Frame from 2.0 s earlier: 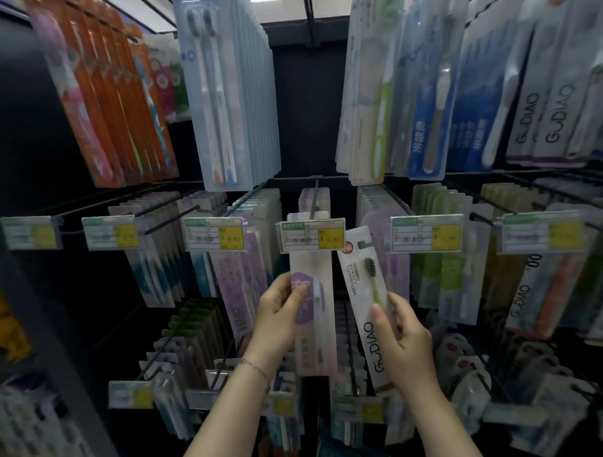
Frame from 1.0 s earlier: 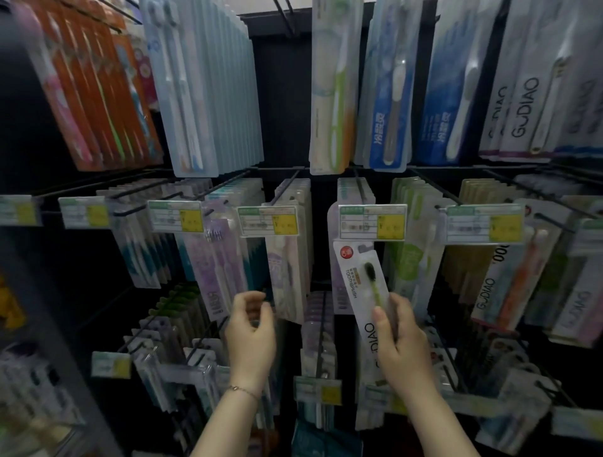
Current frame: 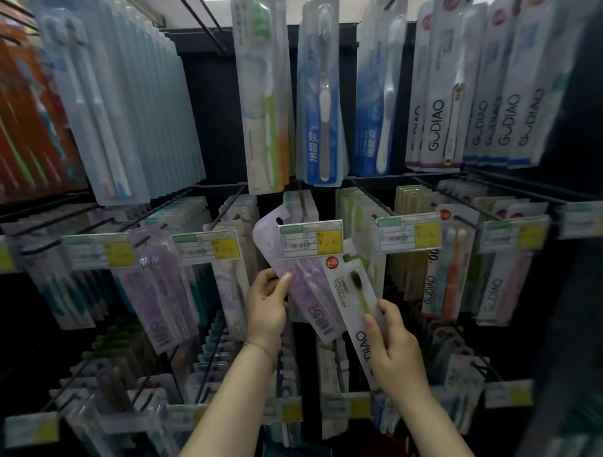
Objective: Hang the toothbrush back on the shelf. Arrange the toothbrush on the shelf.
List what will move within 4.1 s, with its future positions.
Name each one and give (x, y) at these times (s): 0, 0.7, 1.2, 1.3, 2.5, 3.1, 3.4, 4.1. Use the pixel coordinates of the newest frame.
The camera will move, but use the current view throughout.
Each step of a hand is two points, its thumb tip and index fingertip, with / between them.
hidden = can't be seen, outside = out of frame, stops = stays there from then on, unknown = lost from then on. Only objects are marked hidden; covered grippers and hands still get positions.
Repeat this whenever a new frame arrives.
white GUDIAO green toothbrush pack: (358, 311) (389, 314) (464, 308) (475, 304) (535, 271) (544, 271) (550, 274) (550, 274)
purple twin toothbrush pack: (301, 278) (330, 342) (493, 347) (517, 343) (568, 318) (564, 313) (556, 319) (561, 332)
left hand: (288, 273)/(290, 270) (294, 317)/(297, 312) (369, 319)/(376, 317) (379, 316)/(386, 314) (399, 305)/(404, 301) (402, 301)/(408, 297) (392, 303)/(398, 299) (377, 306)/(383, 301)
right hand: (369, 317)/(365, 303) (393, 317)/(393, 303) (461, 309)/(455, 294) (472, 305)/(467, 287) (532, 279)/(523, 265) (515, 296)/(523, 280) (459, 287)/(466, 265) (458, 278)/(449, 286)

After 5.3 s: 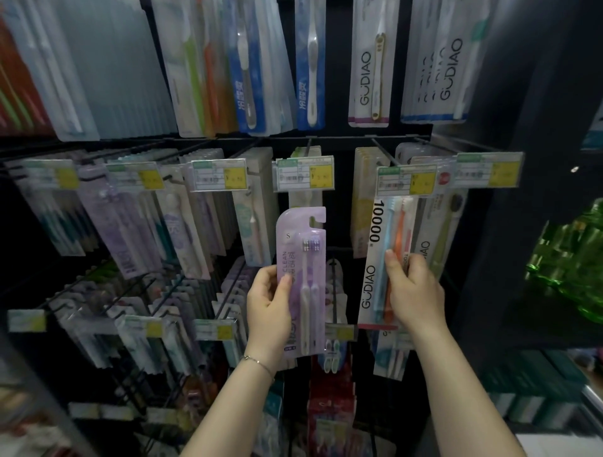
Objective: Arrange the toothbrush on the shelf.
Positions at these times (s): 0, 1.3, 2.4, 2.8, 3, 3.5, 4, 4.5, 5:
purple twin toothbrush pack: (301, 283) (307, 282) (317, 278) (321, 281) (314, 286) (278, 313) (235, 337) (194, 372) (179, 381)
GUDIAO 10000 twin toothbrush pack: (388, 259) (398, 258) (408, 244) (404, 248) (388, 267) (328, 308) (281, 332) (241, 364) (244, 376)
left hand: (285, 272)/(292, 268) (290, 273)/(295, 267) (301, 269)/(306, 263) (304, 271)/(309, 266) (299, 276)/(304, 270) (266, 305)/(270, 301) (226, 340)/(230, 335) (186, 379)/(191, 373) (172, 388)/(176, 387)
right hand: (391, 247)/(391, 262) (404, 248)/(403, 267) (385, 256)/(430, 259) (376, 266)/(422, 265) (359, 280)/(407, 280) (326, 302)/(349, 313) (280, 334)/(302, 339) (241, 370)/(263, 376) (243, 386)/(264, 392)

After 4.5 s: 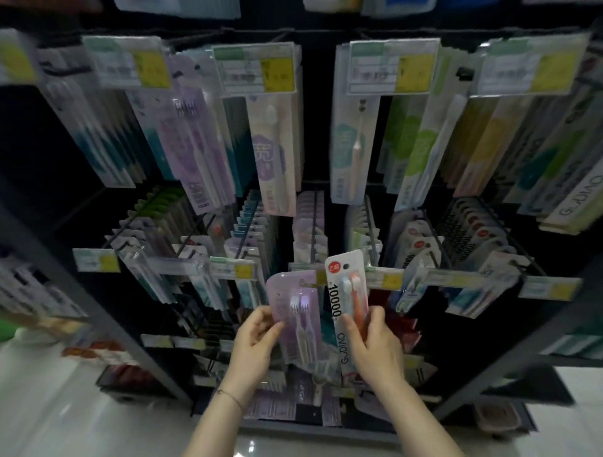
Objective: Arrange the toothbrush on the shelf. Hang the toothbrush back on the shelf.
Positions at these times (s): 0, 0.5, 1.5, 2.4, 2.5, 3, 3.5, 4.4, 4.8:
purple twin toothbrush pack: (297, 318) (270, 324) (305, 298) (303, 289) (302, 287) (312, 286) stops
GUDIAO 10000 twin toothbrush pack: (349, 311) (345, 321) (359, 336) (388, 333) (398, 335) (432, 337) (481, 324) (524, 313) (528, 312)
left hand: (282, 323)/(286, 317) (259, 329)/(262, 328) (290, 294)/(295, 296) (292, 292)/(292, 292) (290, 289)/(292, 289) (305, 327)/(306, 323) (456, 323)/(455, 318) (496, 302)/(504, 300) (506, 293)/(509, 292)
right hand: (345, 316)/(363, 320) (341, 330)/(358, 334) (358, 334)/(369, 345) (387, 327)/(395, 340) (396, 327)/(403, 339) (429, 334)/(439, 344) (476, 327)/(481, 338) (526, 316)/(513, 329) (526, 317)/(511, 327)

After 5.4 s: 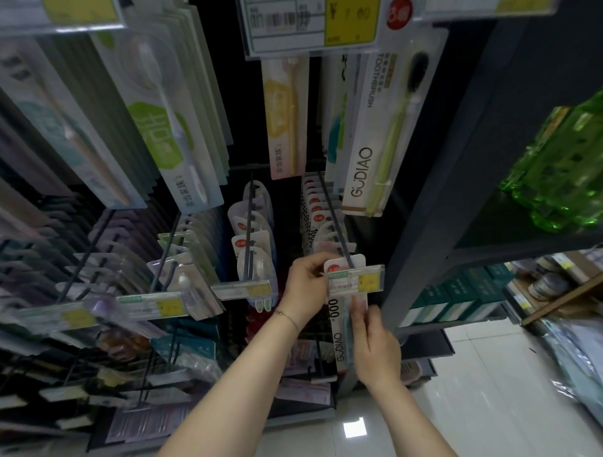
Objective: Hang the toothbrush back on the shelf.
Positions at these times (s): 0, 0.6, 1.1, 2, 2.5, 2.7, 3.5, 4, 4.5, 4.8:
GUDIAO 10000 twin toothbrush pack: (346, 309) (343, 301) (340, 291) (332, 277) stops
Cnice pink and lilac twin toothbrush pack: (332, 251) (324, 262) (315, 264) (263, 317) (217, 332) (202, 341) (174, 355) (157, 360) (149, 360) (145, 359)
blue twin toothbrush pack: (258, 280) (258, 280) (258, 280) (258, 280) (247, 270) (256, 280) (258, 283) (251, 303) (231, 344) (187, 360)
left hand: (348, 271)/(350, 259) (320, 248)/(319, 245) (308, 248)/(310, 253) (242, 303)/(243, 308) (189, 324)/(190, 323) (173, 327)/(173, 321) (138, 335)/(134, 332) (117, 339)/(115, 336) (108, 328)/(104, 322) (102, 329)/(102, 323)
right hand: (355, 311)/(356, 318) (350, 299)/(347, 310) (345, 291)/(346, 278) (302, 295)/(299, 294) (249, 277)/(261, 263) (258, 281)/(267, 267) (258, 278)/(273, 260) (264, 287)/(269, 273) (251, 308)/(258, 307) (202, 322)/(210, 323)

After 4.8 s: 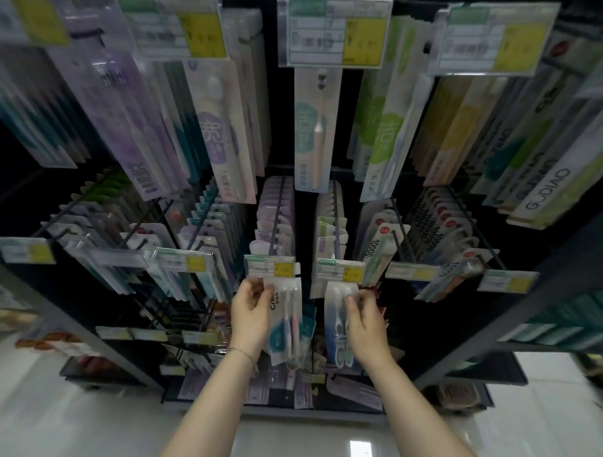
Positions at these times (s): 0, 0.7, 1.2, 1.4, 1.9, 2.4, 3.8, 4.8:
Cnice pink and lilac twin toothbrush pack: (284, 318) (271, 315) (266, 317) (260, 319) (242, 323) (217, 330) outside outside
blue twin toothbrush pack: (341, 322) (330, 307) (324, 281) (322, 271) (324, 281) (324, 281) hidden hidden
left hand: (270, 285)/(271, 280) (260, 280)/(259, 276) (253, 282)/(255, 279) (247, 285)/(246, 278) (226, 292)/(226, 287) (201, 304)/(201, 291) outside outside
right hand: (349, 294)/(349, 297) (343, 281)/(344, 275) (339, 281)/(332, 269) (338, 283)/(333, 279) (262, 322)/(257, 317) (237, 332)/(232, 329) (30, 182)/(8, 180) outside

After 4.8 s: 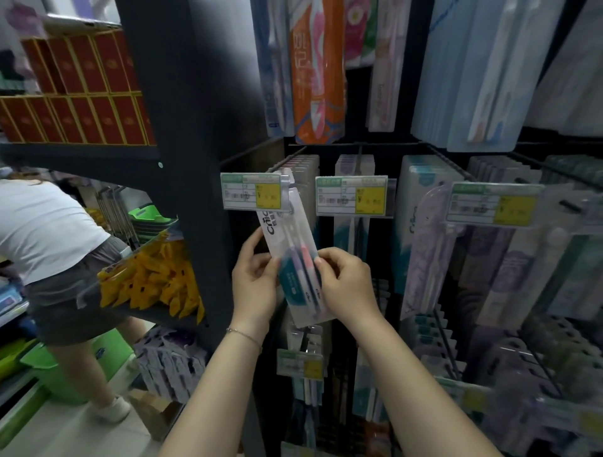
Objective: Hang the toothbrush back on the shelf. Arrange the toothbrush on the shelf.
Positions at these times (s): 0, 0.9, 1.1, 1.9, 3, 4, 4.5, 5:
Cnice pink and lilac twin toothbrush pack: (296, 256) (282, 234) stops
teal and white twin toothbrush pack: (307, 367) (307, 367) (307, 367) (307, 367) (304, 382) (323, 439) (433, 415) (537, 421)
left hand: (279, 252)/(267, 222) (266, 298)/(266, 276) (265, 331)/(270, 312) (286, 373)/(288, 356) (287, 377)/(290, 374) (308, 437)/(312, 430) (418, 416)/(421, 419) (523, 417)/(540, 417)
right hand: (319, 255)/(309, 261) (330, 298)/(324, 288) (330, 338)/(326, 334) (329, 419)/(324, 415) (314, 376)/(307, 364) (341, 422)/(336, 423) (458, 417)/(453, 417) (559, 427)/(553, 435)

